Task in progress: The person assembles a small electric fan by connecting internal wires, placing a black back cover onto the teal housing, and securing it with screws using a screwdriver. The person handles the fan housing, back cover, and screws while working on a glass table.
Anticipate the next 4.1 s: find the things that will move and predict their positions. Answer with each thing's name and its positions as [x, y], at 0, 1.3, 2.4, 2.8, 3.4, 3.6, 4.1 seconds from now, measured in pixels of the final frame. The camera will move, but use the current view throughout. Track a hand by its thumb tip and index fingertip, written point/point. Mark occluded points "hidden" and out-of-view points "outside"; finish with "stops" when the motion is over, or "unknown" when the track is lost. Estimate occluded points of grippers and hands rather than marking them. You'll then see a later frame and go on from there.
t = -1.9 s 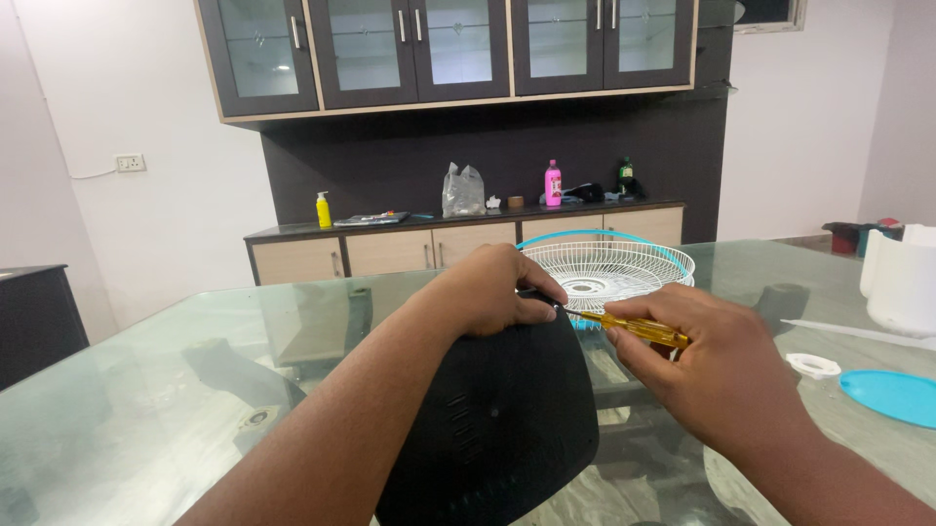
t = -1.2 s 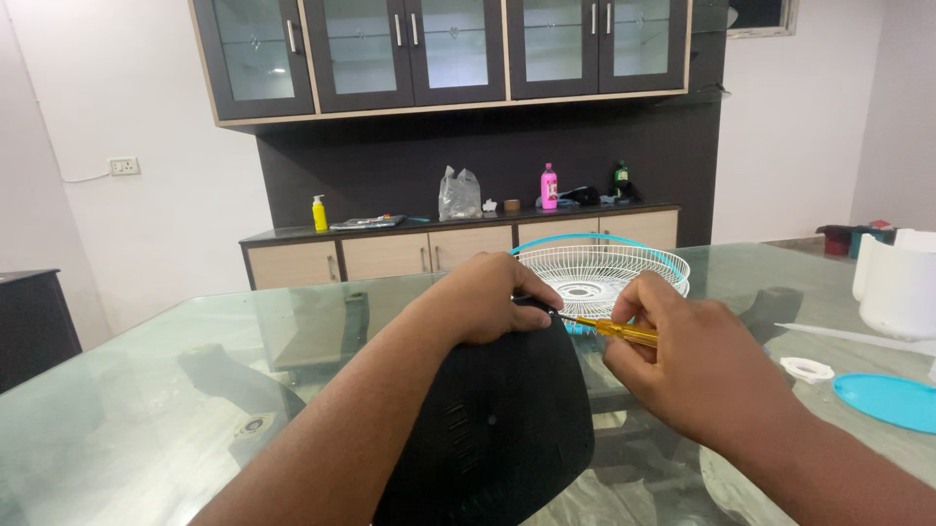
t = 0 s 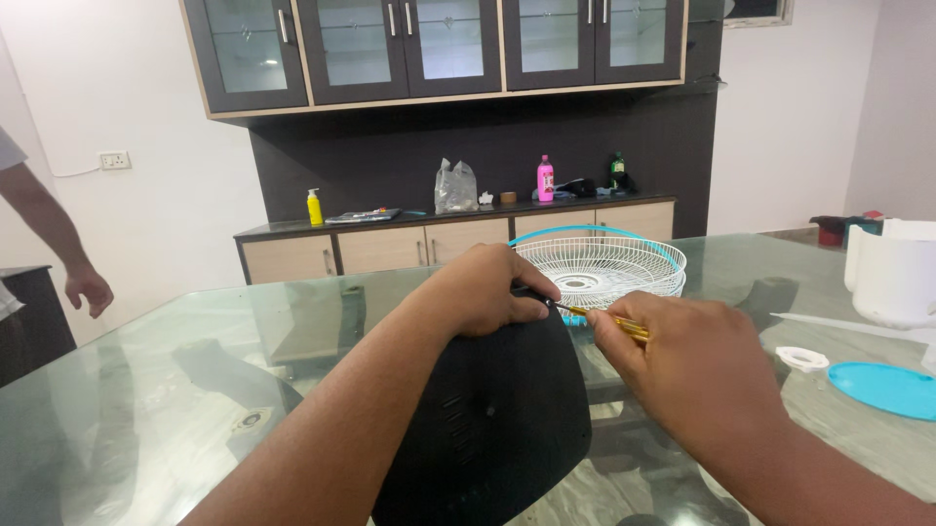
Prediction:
yellow-handled screwdriver: [614, 321] [611, 308] stops
right hand: [592, 321]/[613, 320] [601, 325]/[609, 292] [602, 319]/[616, 297] [603, 304]/[617, 312] [593, 314]/[611, 291] [587, 316]/[594, 295] [591, 314]/[599, 299]

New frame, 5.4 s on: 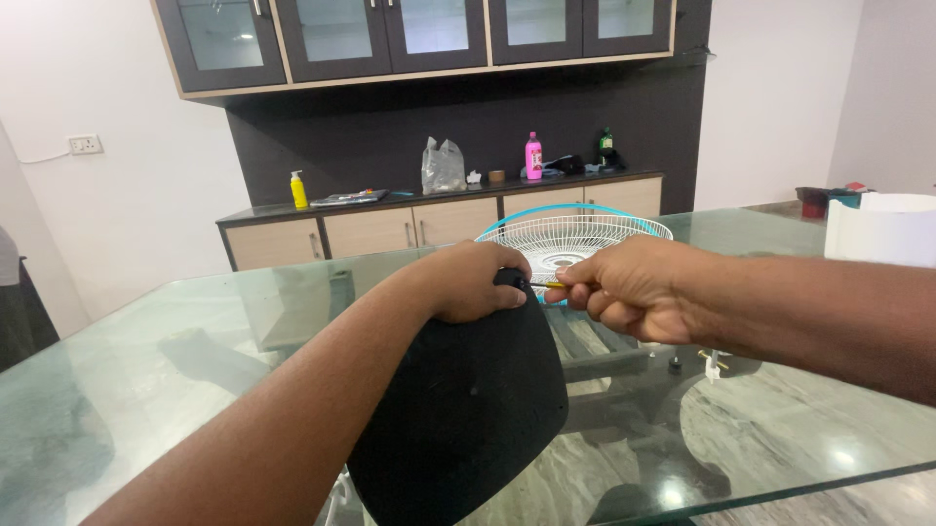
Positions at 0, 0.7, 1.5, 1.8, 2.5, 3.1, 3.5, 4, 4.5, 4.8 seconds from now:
fan housing with black back cover: [468, 392] [465, 396] [465, 383] [463, 384] [466, 383] [464, 388] [460, 389] [441, 355] [443, 347] [443, 356]
yellow-handled screwdriver: [563, 285] [551, 287] [549, 276] [530, 278] [536, 279] [530, 283] [527, 281] [583, 348] [550, 363] [552, 372]
left hand: [519, 301]/[526, 280] [516, 304]/[518, 282] [510, 300]/[515, 279] [514, 312]/[516, 279] [513, 310]/[513, 273] [511, 314]/[511, 277] [502, 309]/[503, 272] [382, 253]/[364, 230] [350, 267]/[338, 234] [450, 234]/[418, 189]
right hand: [571, 285]/[568, 299] [560, 286]/[563, 303] [543, 283]/[559, 290] [569, 293]/[565, 284] [543, 275]/[550, 294] [542, 284]/[548, 307] [531, 270]/[528, 292] [566, 351]/[570, 375] [512, 359]/[500, 363] [516, 371]/[498, 368]

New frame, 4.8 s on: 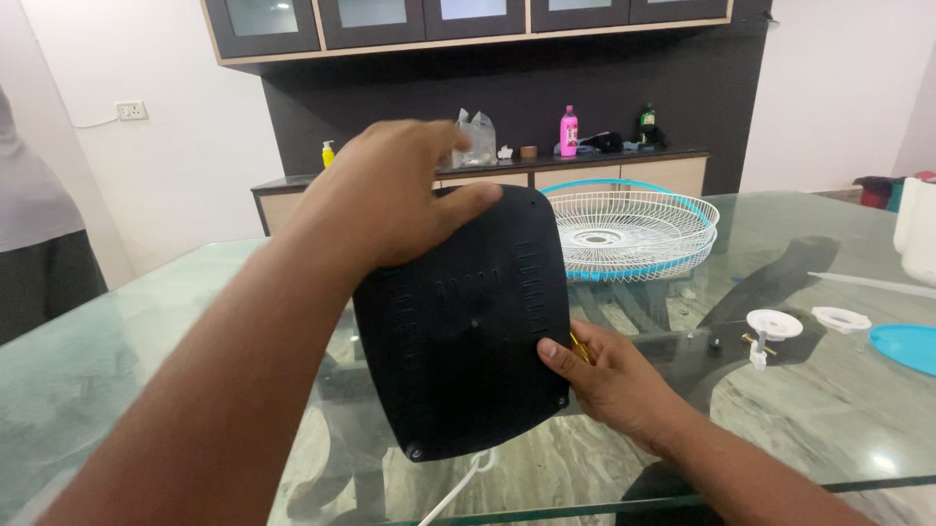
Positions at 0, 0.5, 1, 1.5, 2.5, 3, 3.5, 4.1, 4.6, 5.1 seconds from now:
fan housing with black back cover: [471, 323] [469, 336] [453, 318] [471, 323] [489, 343] [489, 343] [488, 346] [491, 345] [471, 334] [471, 334]
yellow-handled screwdriver: [579, 348] [591, 336] [595, 343] [625, 323] [708, 324] [718, 317] [663, 320] [648, 350] [702, 294] [614, 321]
small black rubber foot: [714, 343] [714, 343] [714, 343] [714, 343] [688, 338] [679, 336] hidden hidden hidden hidden
left hand: [484, 199]/[454, 153] [522, 245]/[512, 211] [495, 191]/[494, 182] [425, 207]/[431, 201] [408, 318]/[384, 279] [409, 332]/[386, 301] [405, 331]/[382, 308] [404, 336]/[364, 305] [422, 334]/[400, 306] [549, 352]/[552, 335]
right hand: [542, 343]/[524, 340] [552, 336]/[550, 354] [542, 388]/[556, 294] [580, 317]/[585, 296] [705, 335]/[713, 341] [691, 329]/[684, 326] [643, 329]/[647, 325] [635, 359]/[648, 362] [670, 309]/[662, 327] [586, 330]/[569, 337]

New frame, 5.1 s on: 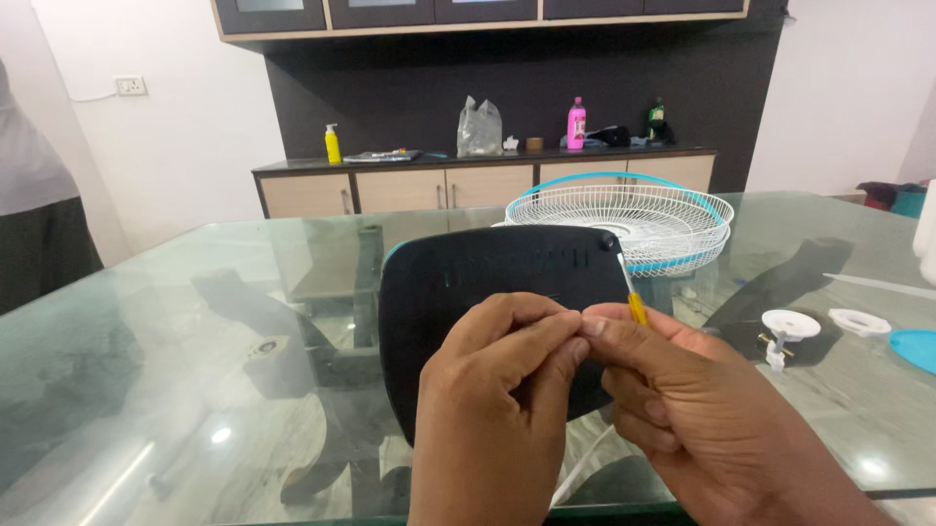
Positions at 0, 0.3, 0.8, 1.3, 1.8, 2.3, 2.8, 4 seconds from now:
yellow-handled screwdriver: [636, 305] [620, 297] [633, 301] [641, 308] [643, 314] [652, 315] stops
left hand: [575, 333]/[578, 316] [554, 326]/[561, 311] [557, 318]/[560, 316] [573, 323]/[575, 321] [582, 334]/[584, 331] [584, 336]/[586, 334] [581, 340]/[579, 340] [575, 338]/[563, 338]
right hand: [606, 314]/[587, 321] [601, 311]/[577, 327] [621, 311]/[589, 327] [623, 311]/[608, 333] [621, 324]/[610, 344] [622, 327]/[606, 339] [614, 328]/[596, 329] [617, 339]/[593, 328]

